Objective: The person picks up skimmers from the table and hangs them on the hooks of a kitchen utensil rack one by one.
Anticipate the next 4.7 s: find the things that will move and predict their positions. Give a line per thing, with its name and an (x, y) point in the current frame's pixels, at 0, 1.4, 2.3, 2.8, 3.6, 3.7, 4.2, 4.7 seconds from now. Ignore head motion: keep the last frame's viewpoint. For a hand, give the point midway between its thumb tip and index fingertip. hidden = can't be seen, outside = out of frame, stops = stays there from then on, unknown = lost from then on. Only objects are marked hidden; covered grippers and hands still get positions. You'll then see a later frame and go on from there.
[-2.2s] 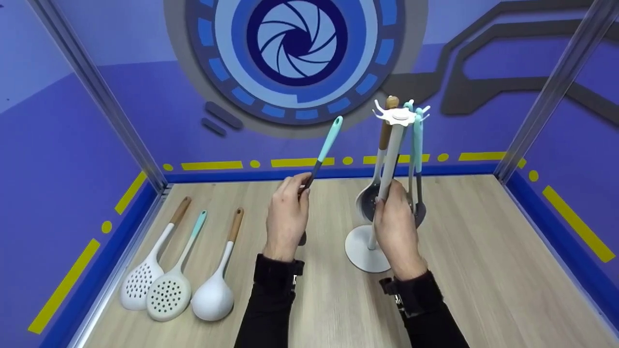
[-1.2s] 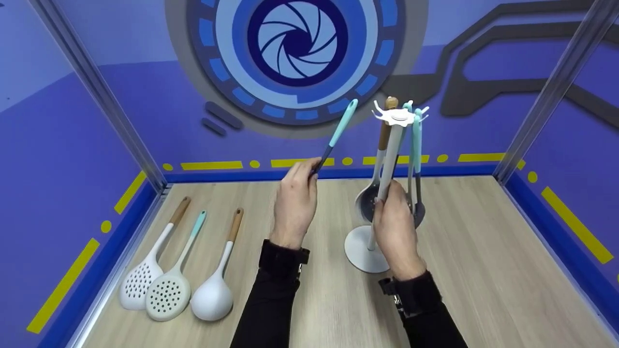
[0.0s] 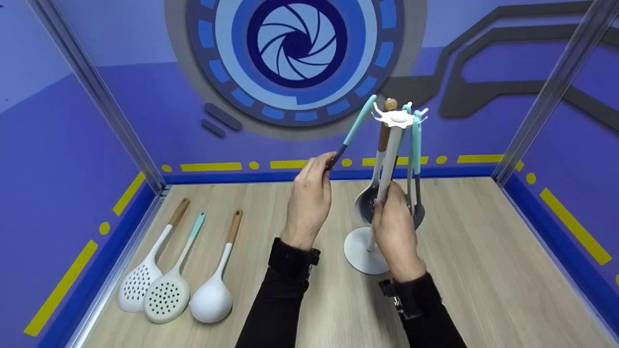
black skimmer with teal handle: (336, 159) (340, 166) (342, 171) stops
left hand: (336, 167) (337, 175) (341, 181) (340, 184) (338, 191) (337, 192) (333, 195) (310, 201)

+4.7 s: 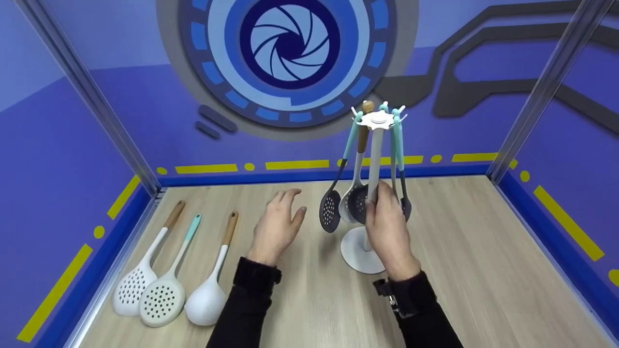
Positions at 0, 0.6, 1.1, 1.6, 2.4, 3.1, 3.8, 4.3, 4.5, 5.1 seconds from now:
left hand: (306, 202) (279, 212) (260, 222) (244, 227) (227, 247) (225, 258) (228, 257) (227, 259) stops

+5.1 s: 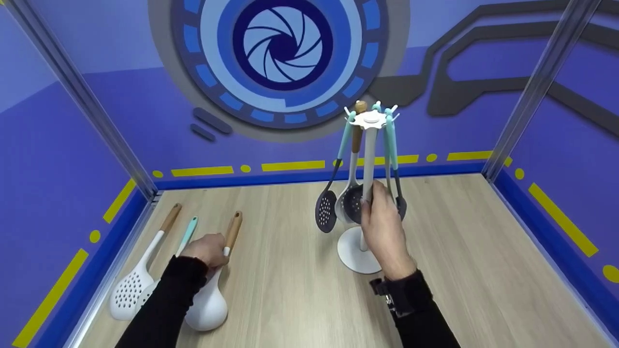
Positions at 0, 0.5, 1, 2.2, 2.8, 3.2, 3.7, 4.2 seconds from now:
white ladle with wooden handle: (218, 271) (221, 261) (228, 247) (255, 223) (267, 212) (276, 205) (284, 196) (298, 190)
left hand: (225, 265) (235, 254) (242, 241) (263, 221) (275, 211) (282, 205) (292, 199) (304, 195)

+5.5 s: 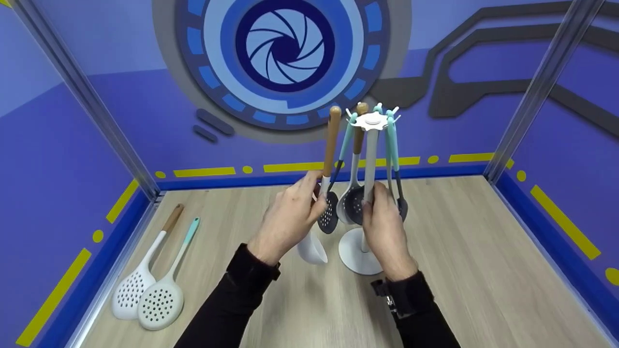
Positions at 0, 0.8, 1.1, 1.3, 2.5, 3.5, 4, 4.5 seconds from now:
white ladle with wooden handle: (324, 187) (332, 189) (333, 188) (334, 188) (334, 188) (335, 188) (344, 186) (344, 186)
left hand: (328, 190) (336, 191) (337, 191) (338, 191) (337, 192) (337, 199) (335, 202) (332, 203)

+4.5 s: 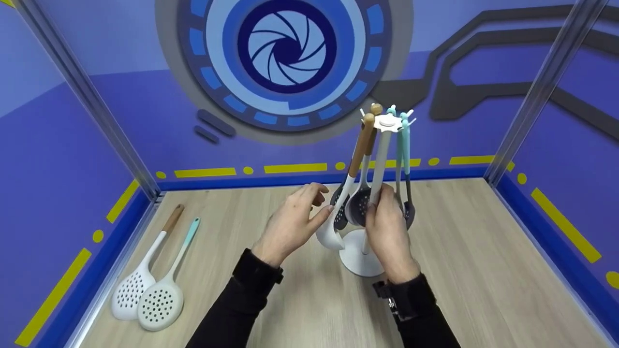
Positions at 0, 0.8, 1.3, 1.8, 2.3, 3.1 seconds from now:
left hand: (334, 204) (300, 206) (276, 208) (252, 210) (230, 214) (209, 224)

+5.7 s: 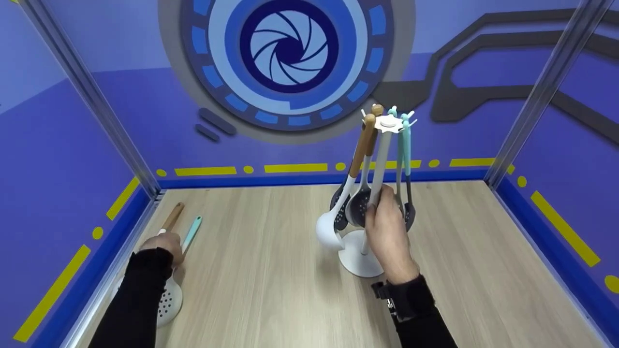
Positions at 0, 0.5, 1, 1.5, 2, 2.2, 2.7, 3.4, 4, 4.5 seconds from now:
cream skimmer with teal handle: hidden hidden (182, 256) (190, 248) (197, 238) (199, 235) (207, 226) (218, 215) (230, 209) (243, 206)

